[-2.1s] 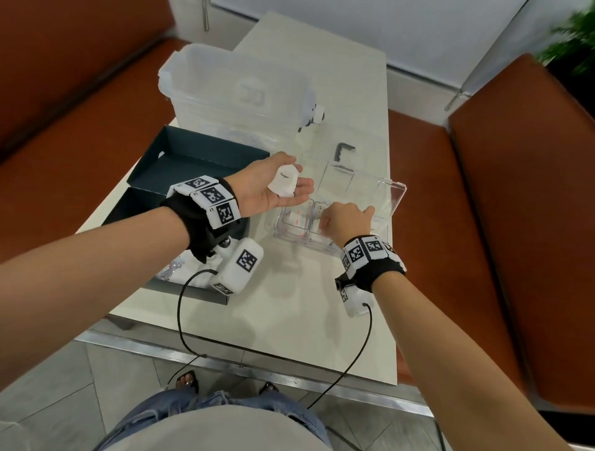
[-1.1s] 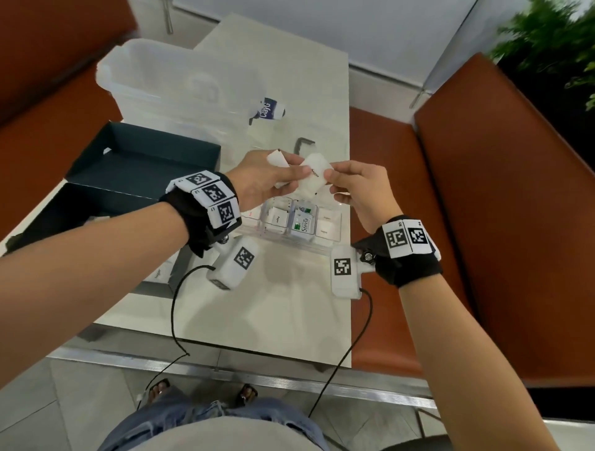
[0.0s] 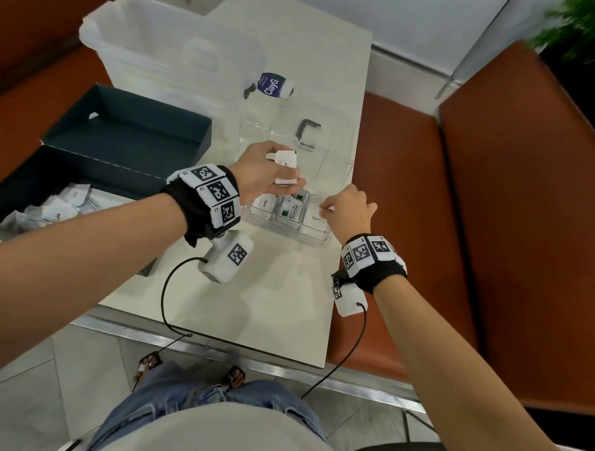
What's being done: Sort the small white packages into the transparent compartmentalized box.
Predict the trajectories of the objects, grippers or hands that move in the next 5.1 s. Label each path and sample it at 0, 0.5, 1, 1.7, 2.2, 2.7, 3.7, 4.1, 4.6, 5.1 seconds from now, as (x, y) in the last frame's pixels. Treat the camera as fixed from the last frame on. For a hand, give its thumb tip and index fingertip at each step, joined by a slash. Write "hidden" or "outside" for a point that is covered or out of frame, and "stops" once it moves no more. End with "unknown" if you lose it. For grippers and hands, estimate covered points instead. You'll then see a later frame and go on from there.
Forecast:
small bunch of white packets: (285, 166) (283, 158) (263, 153) (263, 195) (260, 197) (259, 197) hidden hidden hidden hidden
handful of white packets: hidden hidden hidden hidden hidden hidden hidden hidden (67, 195) (45, 132)
left hand: (299, 176)/(293, 156) (282, 171)/(286, 153) (260, 166)/(260, 148) (217, 150)/(222, 147) (214, 142)/(222, 141) (202, 134)/(210, 134) (28, 166)/(35, 151) (30, 167)/(37, 162) (31, 167)/(32, 161) outside/(33, 87)
right hand: (327, 205)/(321, 203) (317, 222)/(312, 219) (270, 143)/(271, 140) (275, 186)/(269, 184) (261, 198)/(258, 191) (269, 187)/(260, 189) (49, 212)/(73, 203) (39, 230)/(53, 212) (52, 188)/(62, 180) (48, 136)/(44, 129)

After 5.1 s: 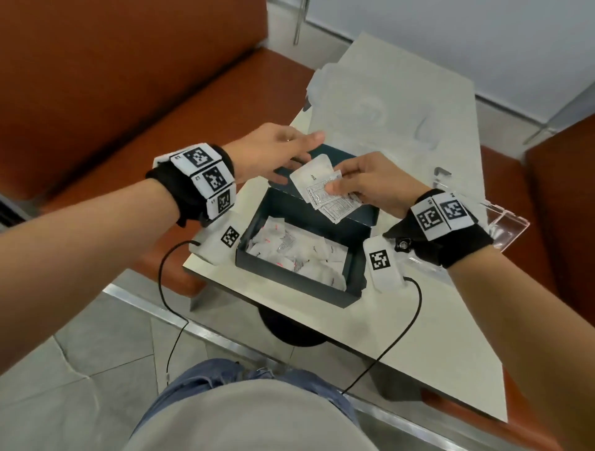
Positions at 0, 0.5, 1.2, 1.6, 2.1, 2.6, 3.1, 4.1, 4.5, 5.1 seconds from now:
handful of white packets: (324, 188) (357, 163) (397, 160) (413, 166) (432, 170) (433, 189) (432, 200) (426, 210) (438, 206) (434, 201)
white and green Stevia packet: hidden (381, 167) (435, 169) (462, 173) (473, 174) (479, 195) (469, 251) (464, 262) stops
left hand: (325, 137)/(315, 151) (364, 158)/(371, 157) (422, 173)/(415, 173) (442, 173)/(434, 175) (465, 178)/(458, 174) (459, 203)/(451, 199) (456, 215)/(451, 210) (444, 182)/(444, 205) (451, 177)/(463, 202) (436, 205)/(441, 202)
right hand: (326, 191)/(322, 185) (386, 166)/(388, 152) (468, 151)/(449, 165) (486, 163)/(491, 160) (483, 175)/(481, 174) (494, 189)/(491, 185) (484, 237)/(475, 234) (458, 248)/(458, 246) (440, 208)/(449, 190) (489, 205)/(485, 197)

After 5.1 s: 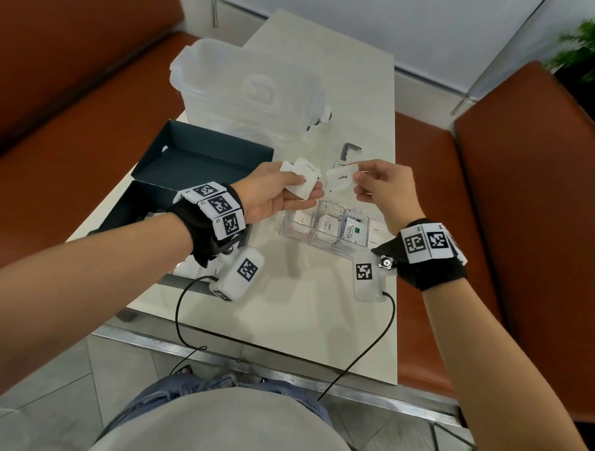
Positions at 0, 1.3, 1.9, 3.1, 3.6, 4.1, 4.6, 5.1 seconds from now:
handful of white packets: (302, 178) (301, 175) (301, 174) (343, 176) (355, 177) (351, 183) (356, 182) (346, 183)
small white packet: (341, 177) (328, 221) (323, 225) (331, 225) stops
small white packet: hidden hidden hidden (370, 198) (395, 222) (382, 237) (378, 240) (383, 244)
left hand: (303, 181)/(312, 178) (301, 178)/(311, 175) (301, 176)/(309, 174) (354, 204)/(358, 189) (366, 181)/(363, 186) (362, 185)/(361, 191) (352, 174)/(368, 183) (344, 182)/(351, 181)
right hand: (356, 175)/(353, 168) (330, 218)/(329, 212) (332, 232)/(324, 230) (362, 210)/(367, 193) (406, 212)/(402, 210) (385, 236)/(383, 230) (383, 242)/(376, 244) (354, 185)/(354, 178)

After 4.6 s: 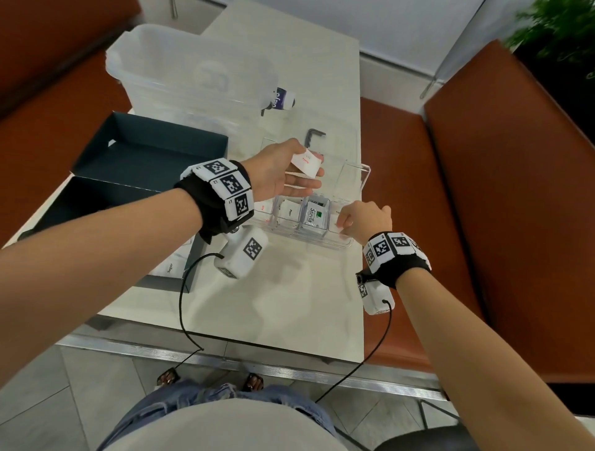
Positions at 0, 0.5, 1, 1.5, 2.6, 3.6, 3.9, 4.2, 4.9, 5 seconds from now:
handful of white packets: (307, 163) (297, 165) (266, 186) (261, 204) hidden hidden hidden hidden hidden hidden
stack of white packets: hidden hidden hidden hidden hidden (139, 257) (145, 251) (157, 220) (192, 139) (214, 144)
left hand: (301, 154)/(320, 163) (295, 164)/(303, 162) (251, 171)/(255, 172) (232, 167)/(238, 165) (165, 146)/(174, 145) (73, 178)/(86, 179) (75, 179)/(88, 178) (76, 178)/(82, 174) (195, 127)/(218, 134) (217, 140)/(237, 141)
right hand: (345, 223)/(338, 226) (305, 165)/(306, 159) (279, 175)/(275, 173) (272, 191)/(264, 192) (224, 168)/(220, 171) (145, 269)/(151, 251) (155, 264)/(159, 240) (151, 219)/(161, 210) (188, 133)/(193, 127) (210, 142)/(216, 136)

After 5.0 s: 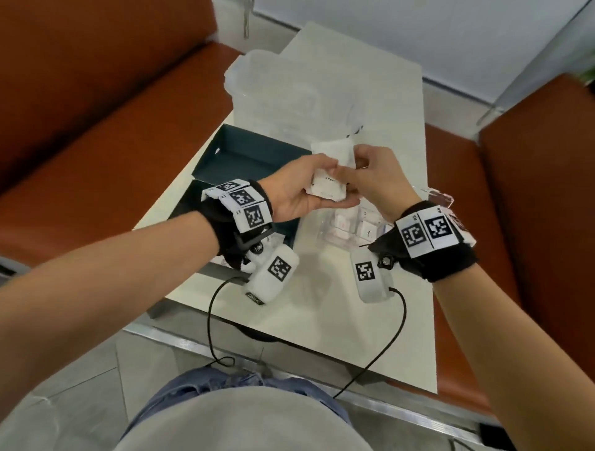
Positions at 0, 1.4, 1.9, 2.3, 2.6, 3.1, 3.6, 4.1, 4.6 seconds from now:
stack of white packets: (331, 169) (399, 198) (398, 197) (395, 195) (394, 194) (380, 176) (359, 167) (356, 162) (356, 160)
small white packet: hidden hidden hidden hidden hidden (408, 197) (407, 177) (375, 185) (381, 179)
left hand: (337, 166)/(352, 168) (412, 208)/(408, 203) (413, 206)/(408, 203) (409, 198)/(406, 198) (397, 189)/(403, 195) (393, 191)/(395, 188) (374, 183)/(369, 173) (372, 167)/(371, 170) (370, 180)/(366, 170)
right hand: (329, 167)/(332, 162) (429, 235)/(427, 233) (421, 241)/(418, 232) (416, 254)/(410, 250) (428, 211)/(418, 210) (396, 201)/(408, 189) (409, 178)/(402, 172) (378, 182)/(376, 187) (378, 182)/(376, 188)

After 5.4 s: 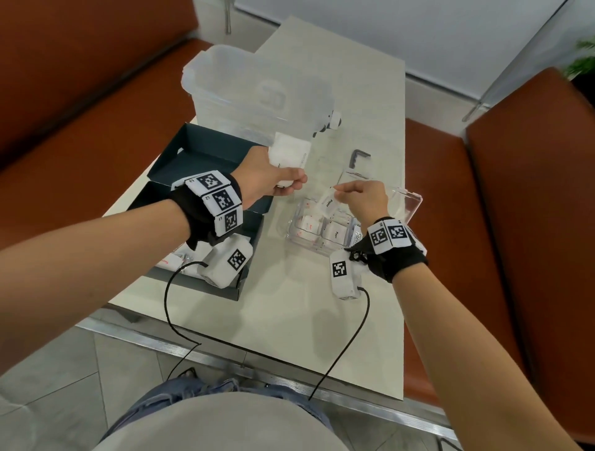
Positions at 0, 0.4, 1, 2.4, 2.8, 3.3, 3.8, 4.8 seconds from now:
stack of white packets: (289, 156) (285, 162) (287, 165) (313, 163) (346, 173) (351, 182) (350, 183) (356, 179)
small white packet: (326, 202) (335, 230) stops
small white packet: hidden hidden hidden (337, 176) (365, 197) (389, 242) (388, 247) hidden
left hand: (303, 172)/(299, 167) (299, 178)/(295, 174) (301, 163)/(300, 170) (327, 175)/(327, 171) (354, 181)/(351, 183) (359, 186)/(357, 190) (358, 185)/(356, 190) (364, 178)/(365, 191)
right hand: (336, 194)/(333, 188) (340, 219)/(334, 217) (344, 235)/(332, 236) (339, 184)/(345, 187) (377, 194)/(376, 186) (405, 237)/(400, 231) (388, 244)/(385, 237) (370, 175)/(371, 167)

